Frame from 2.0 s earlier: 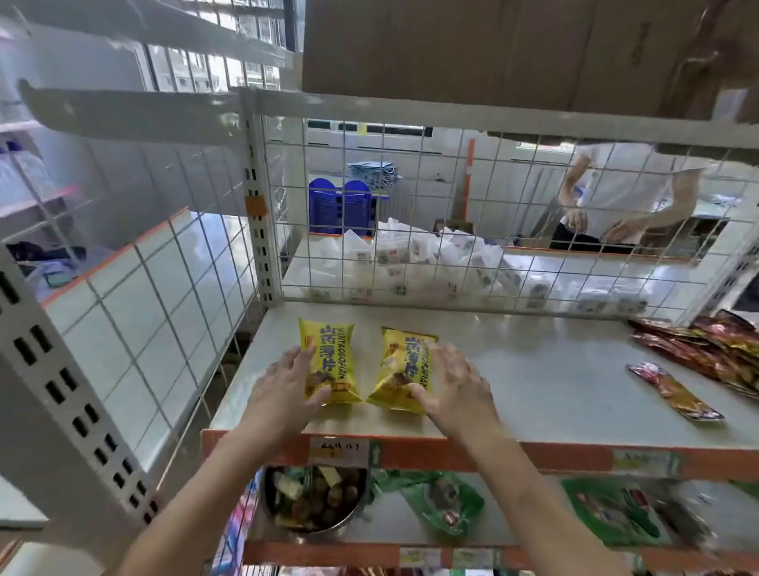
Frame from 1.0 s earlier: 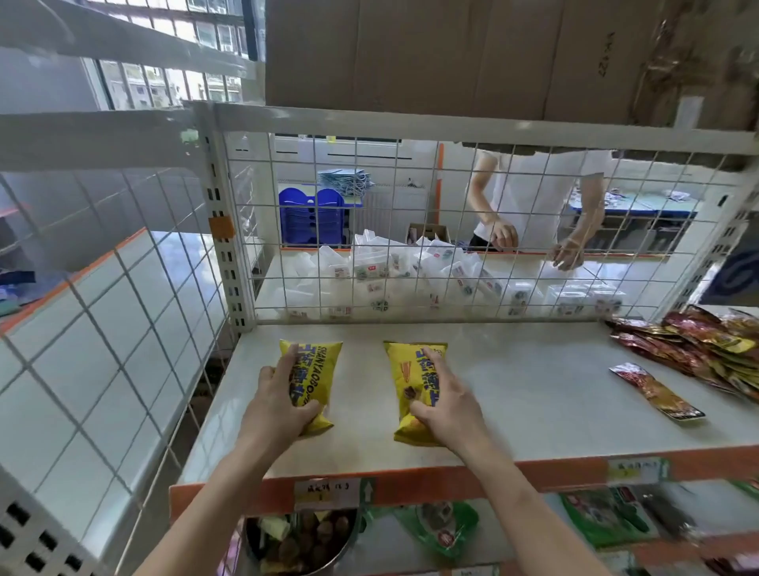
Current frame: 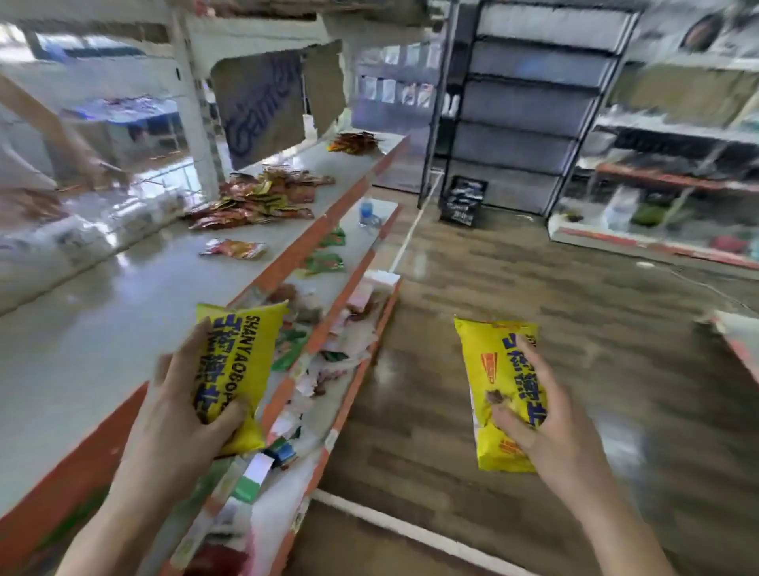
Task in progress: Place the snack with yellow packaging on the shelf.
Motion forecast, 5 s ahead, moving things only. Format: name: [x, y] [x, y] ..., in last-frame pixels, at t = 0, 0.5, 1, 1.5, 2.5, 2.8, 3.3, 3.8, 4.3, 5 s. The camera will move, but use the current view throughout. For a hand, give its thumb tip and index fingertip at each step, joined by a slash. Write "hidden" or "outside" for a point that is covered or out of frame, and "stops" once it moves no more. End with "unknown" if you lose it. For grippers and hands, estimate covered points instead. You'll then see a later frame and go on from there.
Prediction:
yellow chip bag: [237, 375] [485, 316] [602, 289] [746, 312] outside outside outside outside outside outside
yellow chip bag: [504, 392] outside outside outside outside outside outside outside outside outside
left hand: [241, 396]/[209, 314] [499, 335]/[481, 265] [613, 302]/[614, 248] [755, 321]/outside outside outside outside outside outside outside
right hand: [483, 404]/[515, 334] [741, 434]/outside outside outside outside outside outside outside outside outside

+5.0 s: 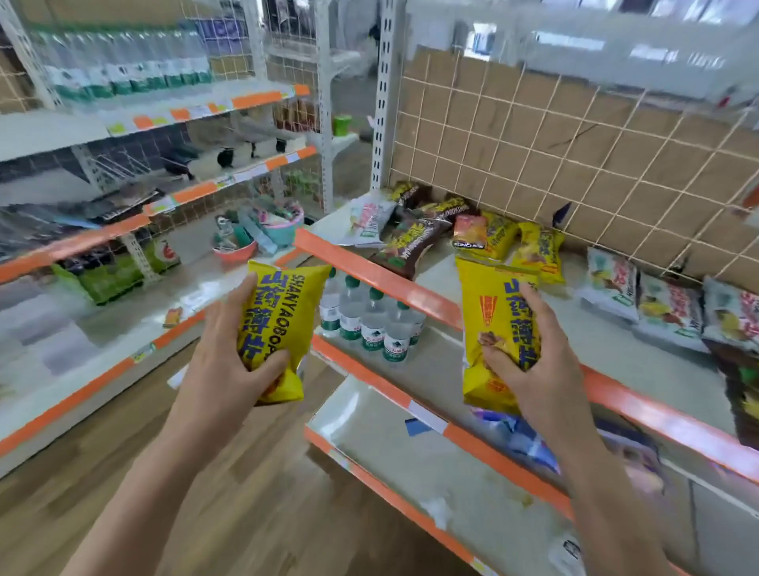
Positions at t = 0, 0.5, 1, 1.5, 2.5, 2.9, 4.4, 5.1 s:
yellow chip bag: [281, 330] [389, 252] [464, 277] [465, 271] [455, 277] stops
yellow chip bag: [500, 334] [539, 281] [564, 277] [549, 285] [568, 275] [574, 269] [620, 299] [536, 297]
red Konchew snack packet: [470, 230] [470, 230] [470, 230] [470, 230] [471, 220] [485, 221] [500, 210] hidden
red Konchew snack packet: [523, 306] [523, 306] [523, 306] [523, 306] [523, 306] [523, 306] [532, 252] [493, 227]
left hand: [287, 348]/[258, 268] [387, 256]/[387, 201] [461, 271]/[478, 231] [474, 267]/[477, 228] [467, 218]/[469, 204] [490, 202]/[492, 185] [525, 245]/[524, 240] [486, 216]/[484, 208]
right hand: [478, 345]/[517, 279] [515, 279]/[558, 237] [541, 276]/[584, 237] [527, 280]/[571, 244] [551, 273]/[592, 233] [557, 266]/[600, 225] [601, 298]/[650, 250] [525, 288]/[560, 249]

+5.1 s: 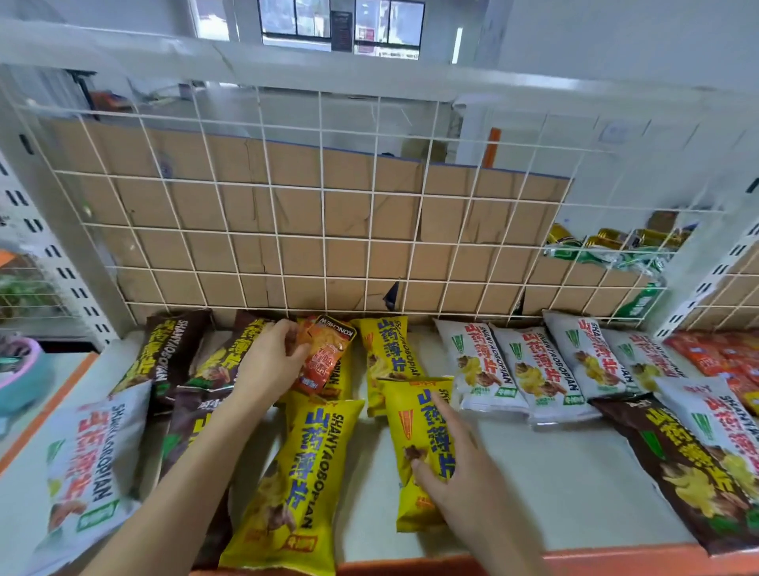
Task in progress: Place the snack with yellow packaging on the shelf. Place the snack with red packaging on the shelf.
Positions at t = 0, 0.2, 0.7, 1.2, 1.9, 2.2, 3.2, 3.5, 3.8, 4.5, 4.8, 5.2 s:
yellow chip bag: [423, 450] [413, 462] [405, 479] [411, 474] [411, 474] [411, 474] [411, 474] [411, 474] [411, 474] hidden hidden hidden
red Konchew snack packet: hidden hidden hidden hidden hidden [305, 349] [329, 333] [430, 375] [615, 464] outside outside outside
red Konchew snack packet: [323, 353] [320, 354] [314, 352] [310, 355] [320, 353] [347, 351] [515, 431] [648, 510] outside outside outside outside
left hand: [307, 340]/[300, 325] [306, 342]/[303, 325] [292, 353]/[292, 332] [245, 370]/[249, 351] [286, 338]/[296, 330] [307, 339]/[300, 323] [332, 328]/[333, 321] [419, 366]/[426, 358] [578, 442]/[589, 431] outside outside outside
right hand: [409, 458]/[427, 386] [391, 467]/[417, 391] [387, 495]/[424, 400] [382, 403]/[379, 368] [314, 342]/[347, 332] [346, 333]/[360, 326] [532, 406]/[535, 408] [669, 474]/[675, 484] outside outside outside outside

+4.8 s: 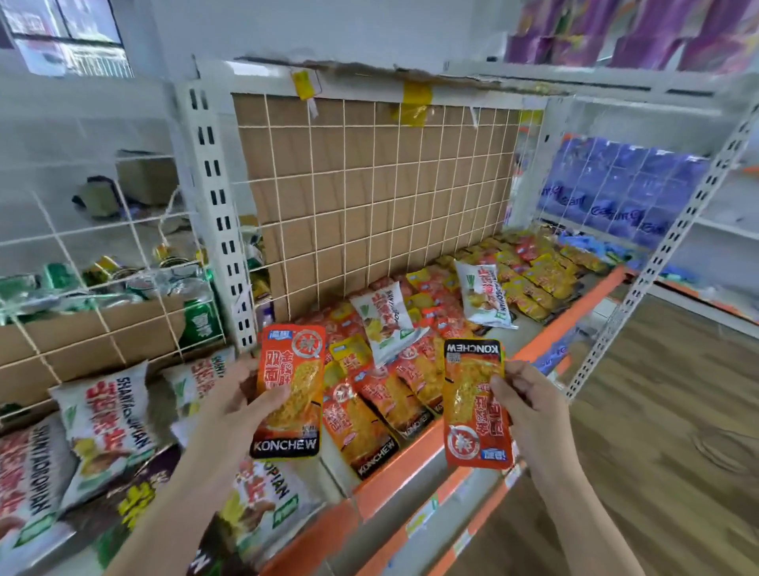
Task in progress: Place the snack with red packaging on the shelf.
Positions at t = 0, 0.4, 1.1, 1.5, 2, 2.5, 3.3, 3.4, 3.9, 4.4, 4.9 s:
red Konchew snack packet: [289, 391] [327, 358] [358, 406] [374, 409] stops
red Konchew snack packet: [477, 403] [473, 344] [453, 341] [458, 339] [451, 353] [427, 313] [447, 360] stops
white chip bag: [387, 322] [387, 322] [387, 322] [387, 322] [387, 322] [387, 322] [387, 322] [387, 322] [390, 317] [392, 295] [381, 330]
white chip bag: [484, 293] [484, 293] [484, 293] [484, 293] [484, 293] [484, 293] [484, 293] [484, 293] [478, 293] [495, 281] [475, 294]
left hand: [292, 383]/[288, 360] [331, 351]/[324, 331] [366, 406]/[348, 378] [380, 409]/[355, 377] [437, 332]/[432, 329] [444, 323]/[431, 308] [366, 349]/[372, 335] [365, 349]/[366, 336] [397, 314]/[356, 312] [400, 302]/[365, 287] [382, 336]/[347, 313]
right hand: [491, 375]/[486, 377] [482, 321]/[482, 327] [454, 317]/[455, 313] [458, 315]/[464, 313] [447, 330]/[453, 321] [449, 317]/[441, 318] [451, 337]/[445, 321] [456, 339]/[451, 324] [473, 300]/[486, 278] [491, 291]/[510, 261] [474, 299]/[478, 261]

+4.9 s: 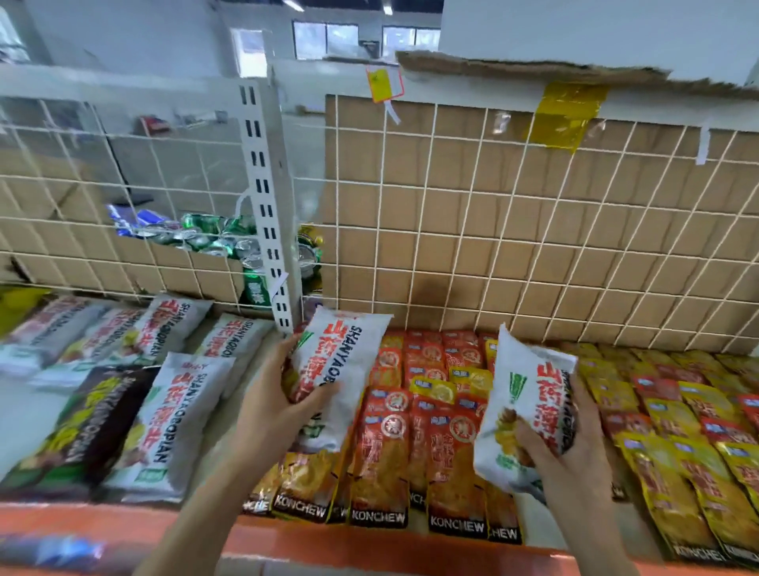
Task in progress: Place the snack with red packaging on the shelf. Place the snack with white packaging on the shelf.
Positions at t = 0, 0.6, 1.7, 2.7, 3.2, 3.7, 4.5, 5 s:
white chip bag: [333, 375] outside outside outside outside outside stops
white chip bag: [528, 412] [232, 391] [78, 357] [7, 419] [19, 419] stops
brown chip bag: [81, 430] [81, 430] [81, 430] [81, 430] [78, 428] [96, 425] [58, 404] outside
left hand: [334, 383]/[311, 338] outside outside outside outside outside outside outside
right hand: [516, 418]/[564, 369] [242, 403]/[277, 338] [86, 369]/[114, 308] outside/[61, 364] [59, 404]/[107, 364] [57, 423]/[109, 365] [13, 417]/[54, 349] outside

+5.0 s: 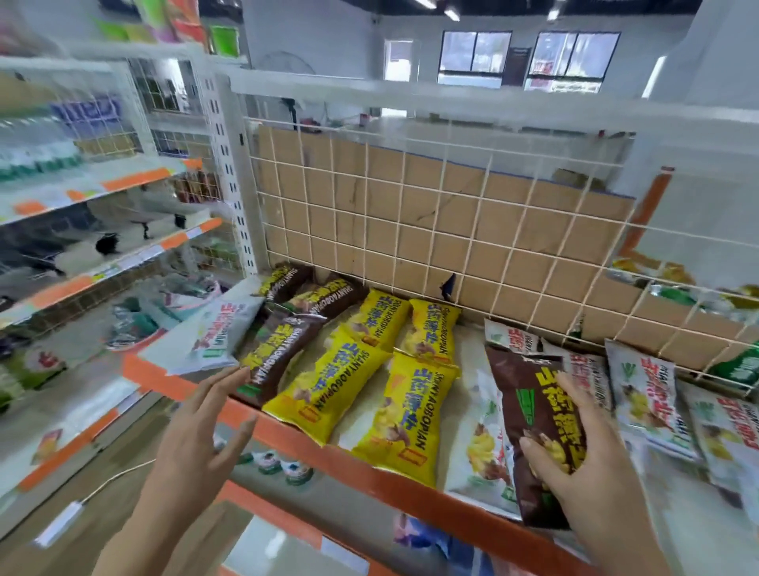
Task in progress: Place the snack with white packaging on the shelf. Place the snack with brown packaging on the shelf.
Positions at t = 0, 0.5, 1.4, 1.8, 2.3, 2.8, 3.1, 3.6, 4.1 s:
brown chip bag: [544, 428] [360, 356] [334, 319] [286, 312] [226, 333] [222, 345] [222, 345] [222, 345] hidden
white chip bag: [219, 333] [219, 333] [229, 324] [173, 288] [149, 284] [167, 281] [209, 293] [324, 386] [489, 406]
left hand: [261, 407]/[252, 368] [172, 362]/[177, 330] [231, 335]/[221, 296] [167, 295]/[179, 263] [144, 295]/[159, 260] [166, 290]/[180, 255] [209, 305]/[214, 261] [326, 408]/[338, 339] [491, 428]/[496, 361]
right hand: [519, 438]/[551, 371] [344, 365]/[363, 310] [319, 326]/[335, 276] [263, 314]/[293, 276] [210, 321]/[241, 291] [195, 307]/[246, 280] [267, 355]/[330, 323] outside/[611, 553] outside

